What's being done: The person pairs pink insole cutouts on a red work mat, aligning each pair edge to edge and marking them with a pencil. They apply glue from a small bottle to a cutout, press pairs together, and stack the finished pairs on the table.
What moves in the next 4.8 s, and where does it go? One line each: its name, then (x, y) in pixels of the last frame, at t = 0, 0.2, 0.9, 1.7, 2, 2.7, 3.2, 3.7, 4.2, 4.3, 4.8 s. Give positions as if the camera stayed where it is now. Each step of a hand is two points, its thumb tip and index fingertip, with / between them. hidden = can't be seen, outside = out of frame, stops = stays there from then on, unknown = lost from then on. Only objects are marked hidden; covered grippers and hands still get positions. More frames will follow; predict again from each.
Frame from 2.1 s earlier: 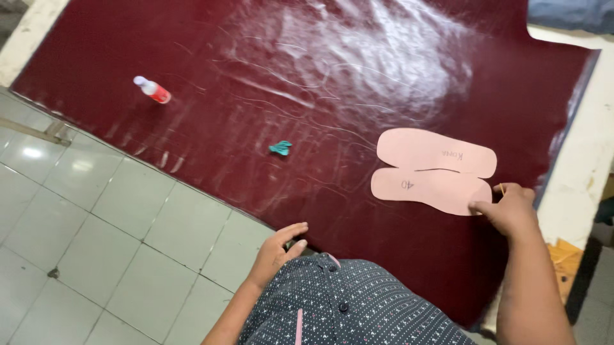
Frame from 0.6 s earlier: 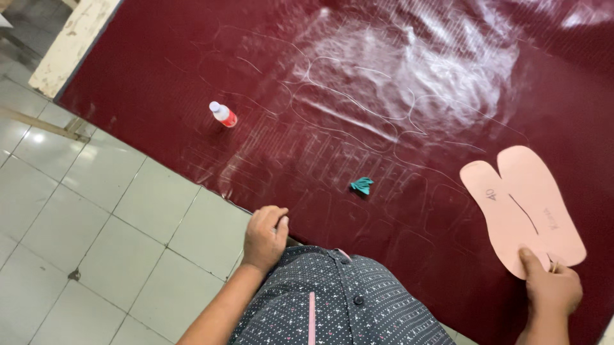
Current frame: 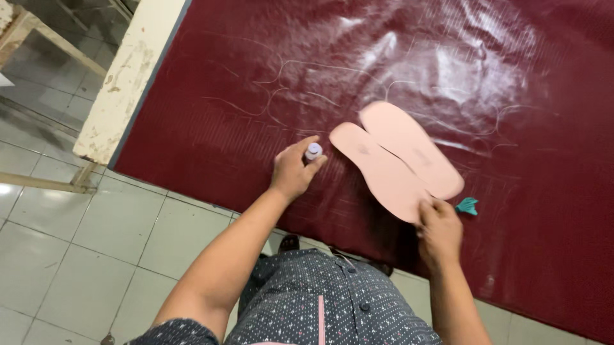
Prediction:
pink double insole template: (397, 162) (334, 149) stops
small glue bottle with red label: (313, 153) (298, 164) (223, 180) outside outside outside outside hidden hidden hidden hidden
small teal cloth scrap: (467, 205) (467, 205) (330, 170) (177, 132) (166, 136) outside outside hidden hidden hidden hidden
thin yellow marking pen: hidden hidden hidden hidden hidden outside hidden hidden hidden hidden (318, 238)
left hand: (326, 158)/(317, 135) (306, 164)/(299, 145) (223, 176)/(212, 164) outside outside outside outside (109, 129)/(118, 106) (144, 161)/(152, 135) (140, 168)/(147, 142) (146, 157)/(152, 135)
right hand: (426, 200)/(425, 199) (423, 194)/(445, 187) (394, 180)/(396, 174) (142, 129)/(143, 122) (127, 124)/(132, 120) outside (16, 82)/(31, 82) (212, 198)/(226, 190) (283, 220)/(317, 218) (285, 229)/(317, 226) (305, 219)/(335, 228)

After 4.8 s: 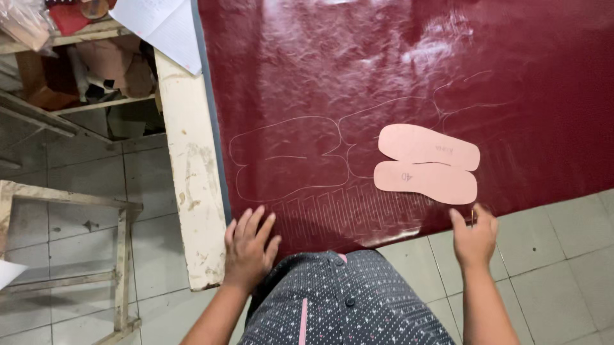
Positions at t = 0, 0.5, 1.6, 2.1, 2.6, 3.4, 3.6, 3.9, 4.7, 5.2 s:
pink double insole template: (428, 164) (411, 155) (285, 78) (276, 80) (276, 81) (275, 82) (276, 83) (277, 85) stops
thin yellow marking pen: (473, 217) (471, 180) hidden hidden hidden (337, 95) (337, 96) (339, 98) (335, 101) hidden
left hand: (277, 240)/(271, 216) (304, 151)/(300, 125) (240, 117)/(229, 99) (231, 111)/(227, 101) (231, 115)/(228, 104) (230, 117)/(227, 106) (231, 117)/(228, 107) (233, 119)/(230, 108) (230, 119)/(228, 110) (231, 122)/(228, 116)
right hand: (451, 208)/(477, 201) (442, 177)/(451, 175) (325, 101)/(343, 81) (329, 104)/(331, 85) (330, 106)/(332, 86) (328, 108)/(331, 88) (329, 109)/(331, 89) (330, 110)/(332, 90) (328, 112)/(330, 93) (328, 115)/(330, 96)

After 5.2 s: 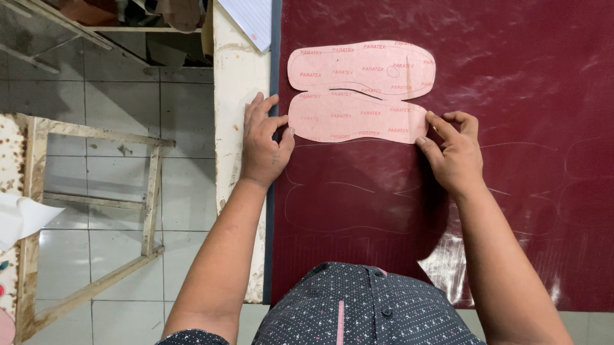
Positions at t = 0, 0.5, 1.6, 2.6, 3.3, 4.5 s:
left hand: (292, 127)/(291, 119) (293, 127)/(290, 120) (360, 130)/(352, 116) (364, 136)/(359, 123) (357, 128)/(354, 113) (375, 92)/(362, 107)
right hand: (419, 139)/(429, 113) (421, 139)/(432, 112) (411, 106)/(418, 104) (296, 70)/(300, 71) (348, 22)/(352, 17) (416, 137)/(419, 133)

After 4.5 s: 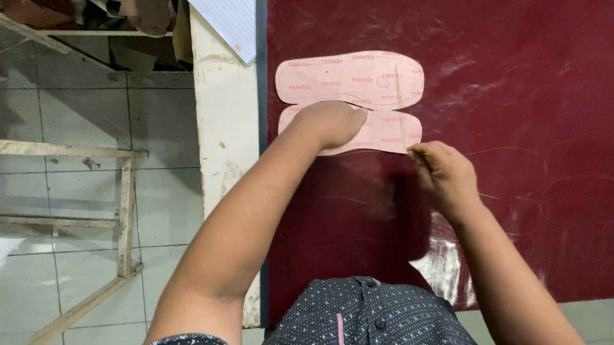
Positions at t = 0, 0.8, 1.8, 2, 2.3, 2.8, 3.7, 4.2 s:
pink double insole template: (350, 103) (351, 105) (345, 102) (346, 112) (323, 185) (278, 196) stops
thin yellow marking pen: (414, 153) (357, 159) (400, 120) (423, 125) (451, 115) (435, 97) (436, 146) (433, 188)
left hand: (369, 108)/(354, 120) (357, 121)/(347, 134) (339, 141)/(355, 125) (341, 154)/(347, 134) (326, 224)/(327, 204) (282, 234)/(281, 215) stops
right hand: (411, 153)/(414, 149) (347, 158)/(349, 161) (392, 115)/(388, 110) (415, 123)/(418, 119) (442, 110)/(445, 108) (427, 93)/(431, 95) (427, 141)/(431, 142) (424, 184)/(428, 184)

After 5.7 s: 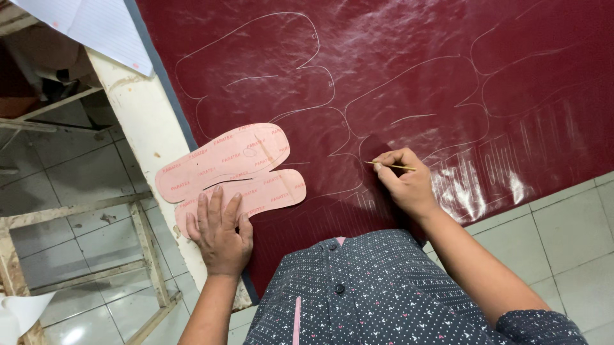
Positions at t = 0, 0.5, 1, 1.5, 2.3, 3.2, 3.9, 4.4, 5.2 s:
pink double insole template: (231, 179) (231, 180) (231, 178) (245, 183) (251, 183) (270, 180) (269, 178) (268, 181) (265, 182)
thin yellow marking pen: (390, 166) (386, 138) (374, 125) (489, 94) (517, 75) outside outside outside (601, 93)
left hand: (245, 217)/(239, 197) (245, 216)/(238, 197) (244, 214)/(237, 195) (300, 224)/(283, 200) (310, 217)/(287, 199) (325, 205)/(299, 188) (328, 200)/(294, 189) (324, 205)/(294, 190) (321, 204)/(298, 185)
right hand: (380, 168)/(386, 164) (374, 138)/(378, 135) (363, 126)/(366, 123) (475, 87)/(476, 83) (498, 75)/(500, 77) (599, 22)/(602, 22) outside outside (587, 82)/(578, 70)

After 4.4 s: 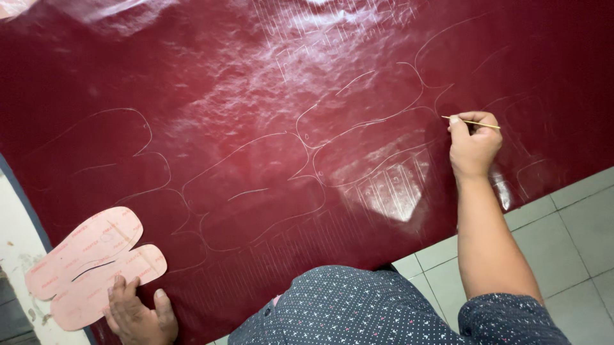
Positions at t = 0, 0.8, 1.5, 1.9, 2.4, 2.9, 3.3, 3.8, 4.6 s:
pink double insole template: (96, 268) (83, 273) (75, 282) (77, 278) (87, 269) (87, 267) (105, 253) (127, 242) (57, 197)
thin yellow marking pen: (472, 123) (423, 160) (380, 193) (378, 196) (377, 192) (381, 188) (295, 168) (233, 162) hidden
left hand: (162, 286)/(131, 272) (154, 286)/(121, 273) (151, 292)/(114, 273) (153, 292)/(115, 276) (158, 289)/(124, 272) (159, 287)/(124, 272) (174, 276)/(141, 264) (184, 270)/(163, 257) outside
right hand: (455, 112)/(462, 113) (408, 150)/(399, 139) (372, 194)/(376, 178) (372, 196)/(376, 181) (370, 190)/(374, 173) (372, 190)/(379, 176) (292, 172)/(293, 159) (232, 163)/(228, 155) (130, 95)/(125, 76)

